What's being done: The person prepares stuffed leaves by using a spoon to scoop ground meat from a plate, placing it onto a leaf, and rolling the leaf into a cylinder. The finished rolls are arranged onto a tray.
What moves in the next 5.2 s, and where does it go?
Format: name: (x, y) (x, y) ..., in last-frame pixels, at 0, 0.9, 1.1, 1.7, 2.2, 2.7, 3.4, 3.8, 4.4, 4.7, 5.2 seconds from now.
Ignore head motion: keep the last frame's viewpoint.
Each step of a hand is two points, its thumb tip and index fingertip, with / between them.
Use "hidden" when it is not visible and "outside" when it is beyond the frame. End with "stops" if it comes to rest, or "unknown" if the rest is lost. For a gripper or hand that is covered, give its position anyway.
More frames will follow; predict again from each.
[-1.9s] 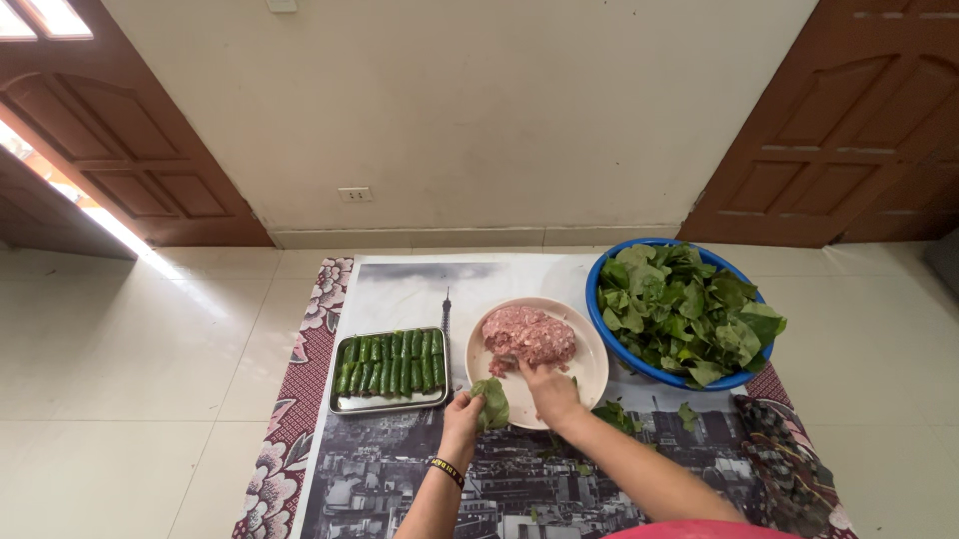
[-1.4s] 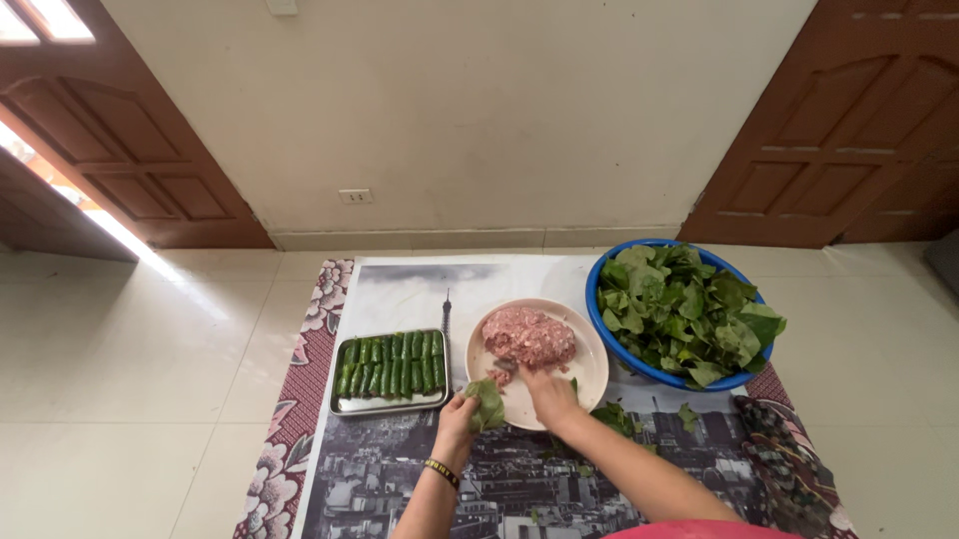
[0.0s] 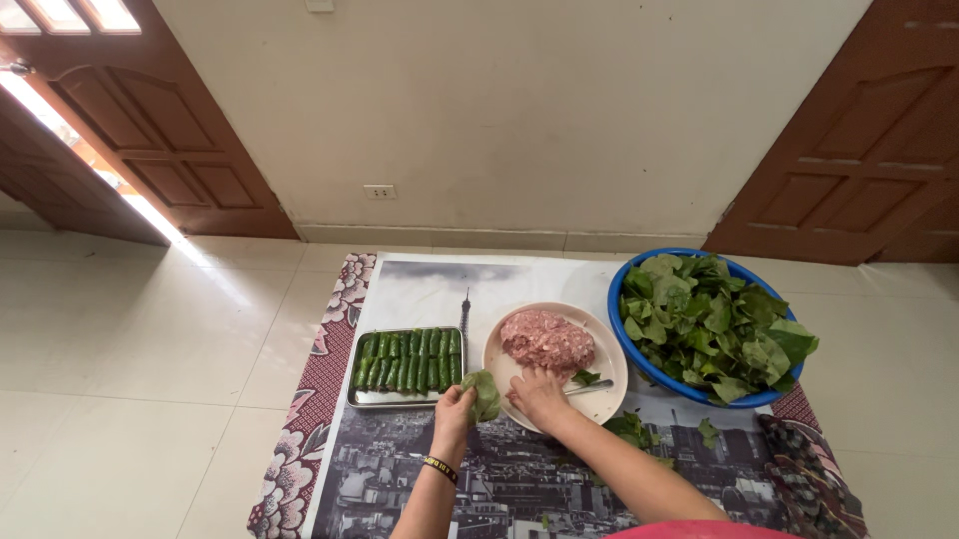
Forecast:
green wrapping leaf: (482, 394) (486, 393) (485, 393) (487, 392) (488, 392) (490, 392) (490, 391) (493, 391) (517, 403) (521, 404) (532, 406)
small portion of ground meat: (512, 395) (513, 398) (515, 397) (514, 400) (515, 398) (516, 398) (527, 389) (534, 383) (513, 379) (518, 380) (529, 387)
left hand: (474, 384)/(477, 386) (477, 385)/(481, 386) (477, 384)/(480, 388) (479, 383)/(481, 386) (479, 383)/(482, 386) (481, 382)/(486, 385) (482, 382)/(486, 385) (484, 381)/(491, 378) (511, 391)/(517, 380) (512, 386)/(519, 378) (528, 394)/(529, 380)
right hand: (510, 399)/(513, 388) (519, 411)/(509, 391) (525, 415)/(512, 390) (509, 402)/(514, 394) (512, 404)/(514, 391) (510, 406)/(515, 392) (517, 396)/(518, 388) (525, 375)/(523, 374) (521, 386)/(516, 372) (529, 394)/(522, 373) (542, 392)/(543, 370)

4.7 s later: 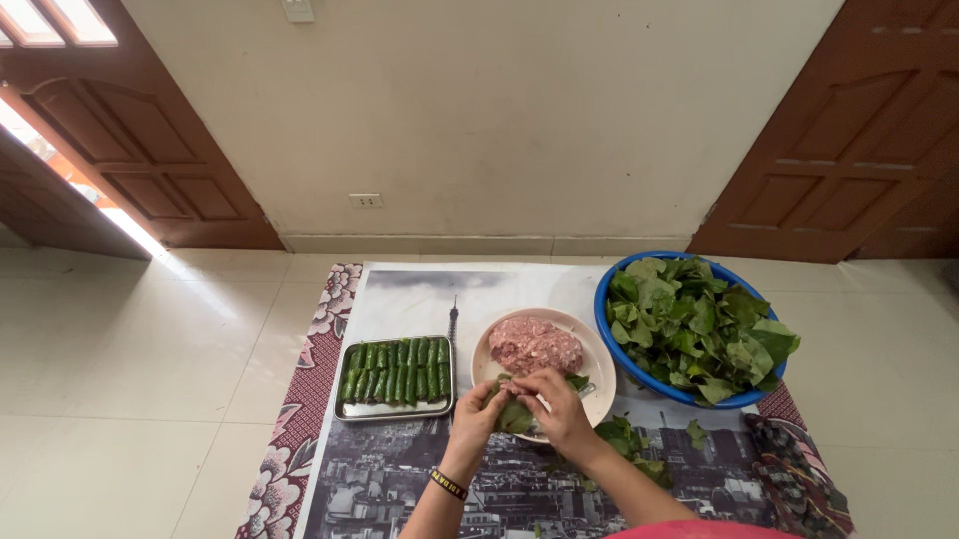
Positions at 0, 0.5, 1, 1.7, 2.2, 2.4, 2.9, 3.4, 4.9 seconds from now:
green wrapping leaf: (512, 410) (524, 412) (529, 413) (533, 395) (536, 405) (530, 402) (480, 384) (349, 354) (357, 359)
left hand: (504, 392)/(511, 383) (519, 400)/(521, 385) (520, 399)/(522, 384) (533, 403)/(531, 396) (538, 410)/(529, 406) (528, 405)/(526, 398) (479, 383)/(485, 382) (350, 351)/(342, 348) (454, 363)/(446, 350)
right hand: (520, 400)/(513, 379) (533, 397)/(533, 375) (553, 419)/(532, 397) (552, 400)/(544, 390) (549, 402)/(541, 404) (544, 408)/(542, 397) (489, 418)/(485, 400) (530, 430)/(523, 407) (690, 339)/(695, 329)

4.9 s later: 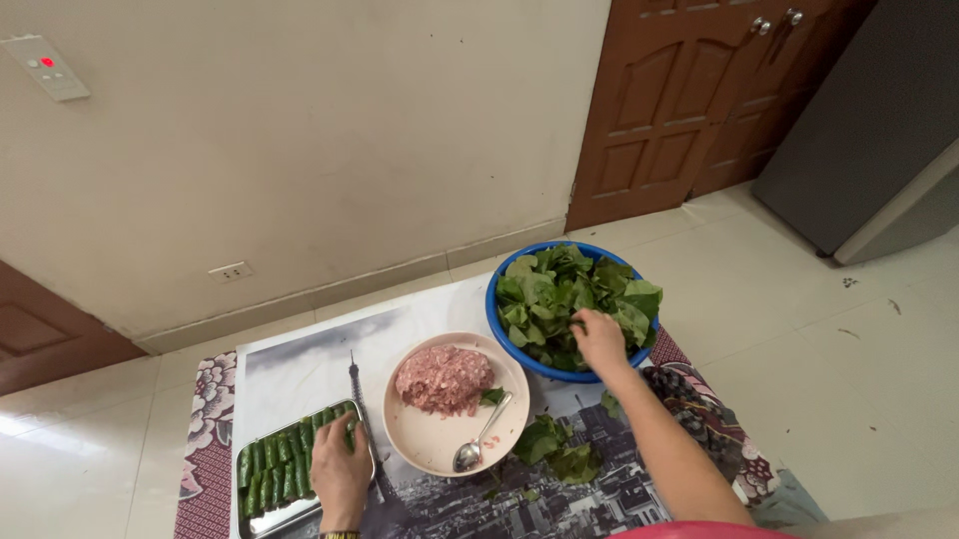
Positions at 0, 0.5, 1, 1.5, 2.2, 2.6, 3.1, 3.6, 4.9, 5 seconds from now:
green wrapping leaf: hidden (629, 301) (563, 376) (549, 418) (531, 466) (530, 444) (530, 450) (535, 417) (521, 418) (516, 423)
left hand: (360, 428)/(348, 418) (385, 423)/(379, 411) (510, 418)/(516, 401) (518, 417)/(529, 435) (516, 445)/(526, 437) (524, 428)/(529, 424) (521, 440)/(536, 435) (524, 425)/(517, 402) (504, 415)/(499, 413) (499, 420)/(491, 418)
right hand: (574, 325)/(576, 315) (626, 301)/(624, 294) (588, 370)/(585, 352) (552, 412)/(550, 390) (538, 442)/(524, 432) (537, 426)/(533, 414) (571, 432)/(569, 419) (554, 400)/(547, 404) (573, 388)/(571, 378) (605, 360)/(609, 344)

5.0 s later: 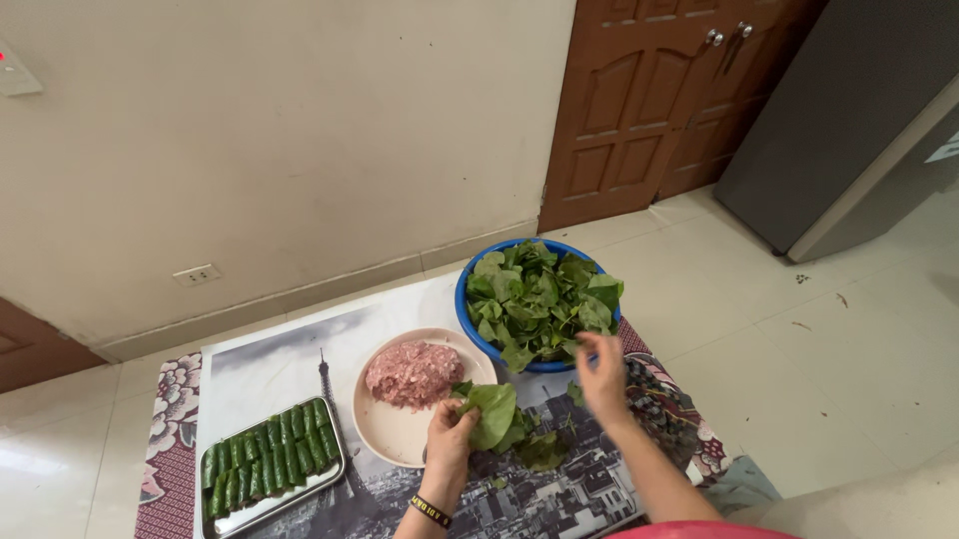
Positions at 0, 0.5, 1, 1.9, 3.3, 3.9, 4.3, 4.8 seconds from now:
green wrapping leaf: (491, 413) (495, 416) (506, 420) (484, 397) (492, 424) (481, 398) (479, 396) (469, 402)
green wrapping leaf: (595, 316) (597, 319) (512, 378) (482, 383) (490, 409) (480, 382) (492, 371) (463, 385)
left hand: (474, 410)/(467, 409) (478, 411)/(463, 397) (497, 396)/(487, 375) (466, 390)/(450, 370) (456, 381)/(482, 380) (463, 395)/(444, 358) (467, 395)/(444, 361) (464, 395)/(434, 363)
right hand: (576, 350)/(580, 335) (610, 311)/(608, 313) (504, 406)/(503, 389) (521, 405)/(518, 381) (486, 404)/(471, 382) (495, 381)/(508, 325) (493, 383)/(483, 364) (485, 406)/(469, 374)

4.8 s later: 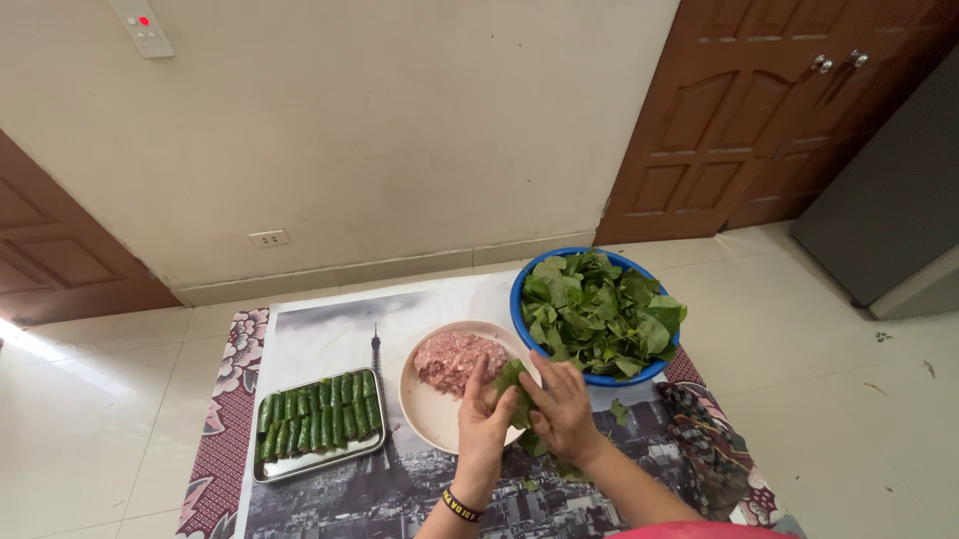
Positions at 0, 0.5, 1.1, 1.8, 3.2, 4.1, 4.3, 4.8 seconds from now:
metal spoon: (491, 411) (491, 411) (491, 411) (491, 411) (447, 393) (404, 390) (418, 396) (447, 397)
green wrapping leaf: (517, 398) (504, 407) (492, 421) (492, 417) (410, 440) (431, 433) (422, 433) (413, 439)
green wrapping leaf: (514, 380) (504, 397) (491, 416) (492, 409) (410, 437) (431, 430) (421, 430) (412, 436)
left hand: (512, 391)/(486, 355) (500, 411)/(475, 371) (482, 418)/(480, 418) (486, 418)/(482, 419) (400, 440)/(401, 437) (423, 428)/(424, 427) (415, 430)/(415, 427) (405, 436)/(404, 433)
right hand: (534, 405)/(523, 370) (514, 403)/(510, 401) (515, 405)/(489, 408) (502, 413)/(497, 415) (495, 406)/(484, 393) (461, 406)/(445, 383) (479, 416)/(462, 396) (494, 408)/(482, 402)

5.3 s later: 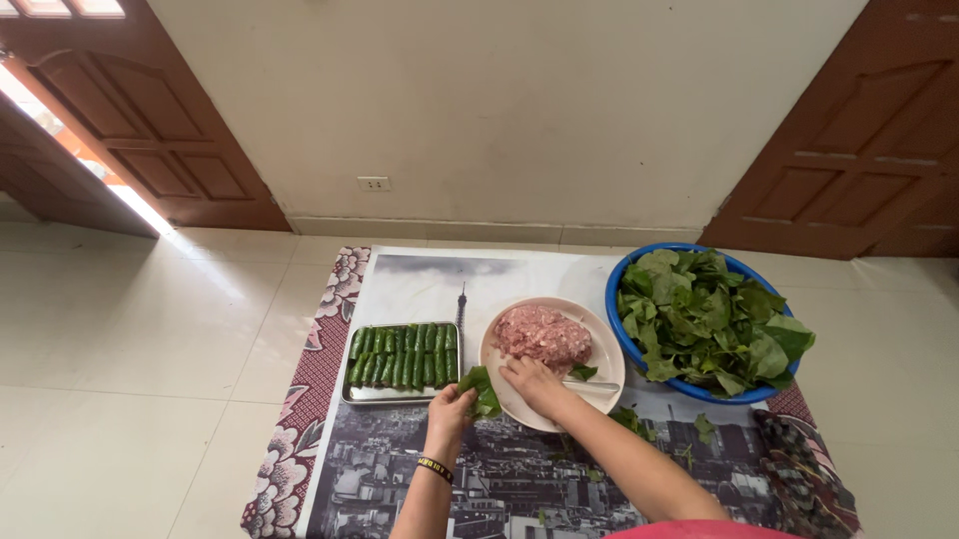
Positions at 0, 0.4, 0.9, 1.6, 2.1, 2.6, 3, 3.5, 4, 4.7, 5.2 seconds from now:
green wrapping leaf: (479, 391) (493, 388) (533, 411) (545, 421) (505, 403) (509, 400) (533, 417) (527, 397) (505, 392) (524, 397) (541, 405)
green wrapping leaf: (479, 388) (493, 385) (533, 411) (545, 421) (505, 403) (509, 400) (533, 417) (527, 397) (505, 392) (524, 397) (541, 405)
small portion of ground meat: (506, 365) (514, 364) (527, 382) (538, 393) (501, 380) (504, 378) (528, 389) (522, 366) (501, 368) (523, 371) (529, 378)
left hand: (473, 387)/(474, 385) (487, 381)/(490, 373) (521, 392)/(529, 382) (537, 398)/(541, 383) (494, 384)/(498, 373) (498, 384)/(501, 371) (527, 398)/(532, 382) (514, 372)/(524, 360) (495, 374)/(501, 358) (516, 384)/(518, 361) (526, 392)/(533, 370)
right hand: (517, 384)/(500, 370) (515, 372)/(512, 358) (535, 396)/(526, 369) (551, 403)/(545, 384) (563, 429)/(569, 408) (553, 410)/(551, 406) (538, 399)/(536, 387) (535, 371)/(524, 358) (553, 358)/(555, 347) (549, 364)/(546, 364) (535, 384)/(531, 370)

